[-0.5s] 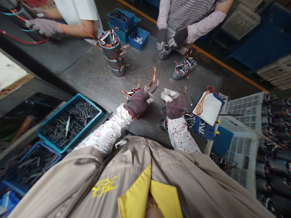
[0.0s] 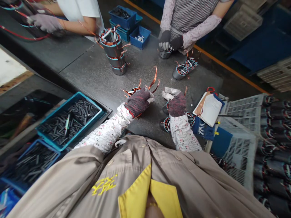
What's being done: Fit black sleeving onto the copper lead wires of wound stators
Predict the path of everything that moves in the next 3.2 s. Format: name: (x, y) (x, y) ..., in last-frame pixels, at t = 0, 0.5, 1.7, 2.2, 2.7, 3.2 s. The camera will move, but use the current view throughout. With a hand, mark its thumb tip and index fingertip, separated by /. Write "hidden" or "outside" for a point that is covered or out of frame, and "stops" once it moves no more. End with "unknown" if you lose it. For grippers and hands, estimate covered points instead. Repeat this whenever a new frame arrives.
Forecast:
left hand: (150, 99)/(151, 100) (151, 99)/(153, 96) (147, 103)/(149, 100) (148, 105)/(148, 101) (146, 104)/(148, 92) (140, 97)/(140, 82)
right hand: (159, 91)/(164, 90) (156, 94)/(159, 92) (151, 95)/(155, 97) (150, 98)/(152, 98) (149, 101)/(153, 101) (150, 93)/(152, 84)

